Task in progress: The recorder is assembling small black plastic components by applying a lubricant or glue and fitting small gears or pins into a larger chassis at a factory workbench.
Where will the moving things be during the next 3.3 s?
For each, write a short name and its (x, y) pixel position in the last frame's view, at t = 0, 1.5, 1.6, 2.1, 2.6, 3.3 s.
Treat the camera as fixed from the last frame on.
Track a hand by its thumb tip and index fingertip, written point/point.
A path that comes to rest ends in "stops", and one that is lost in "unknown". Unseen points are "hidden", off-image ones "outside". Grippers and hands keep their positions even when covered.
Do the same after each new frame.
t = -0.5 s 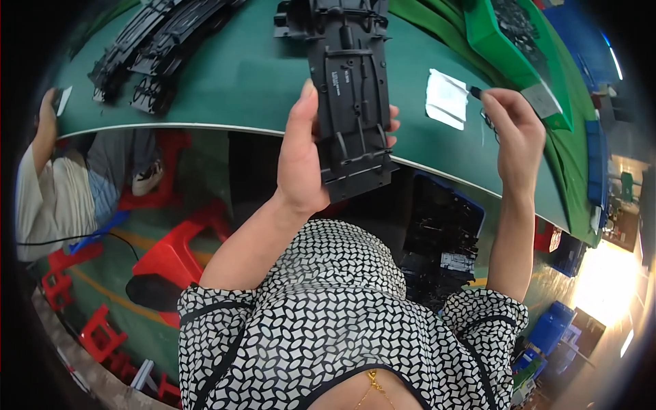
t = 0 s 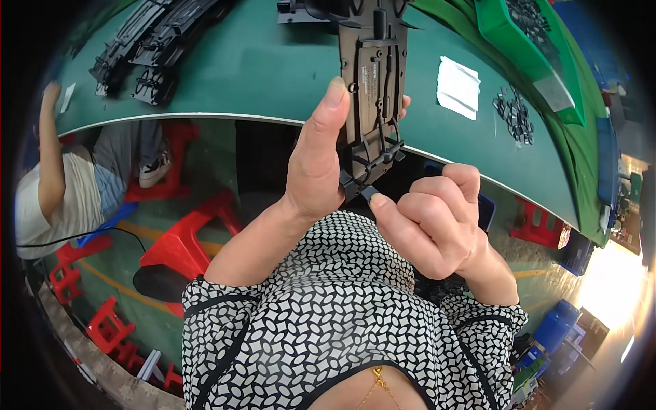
black plastic toy car chassis: (373, 87) (333, 73) (329, 72) (332, 92) (278, 48) outside
small black plastic pin piece: (369, 193) (347, 182) (351, 184) (341, 190) hidden hidden
left hand: (329, 82)/(392, 83) (284, 98)/(355, 63) (288, 121)/(344, 55) (283, 148)/(345, 67) (208, 77)/(316, 32) outside
right hand: (388, 212)/(379, 200) (387, 209)/(393, 199) (368, 210)/(367, 208) (347, 200)/(344, 212) (350, 209)/(346, 207) (396, 162)/(394, 164)

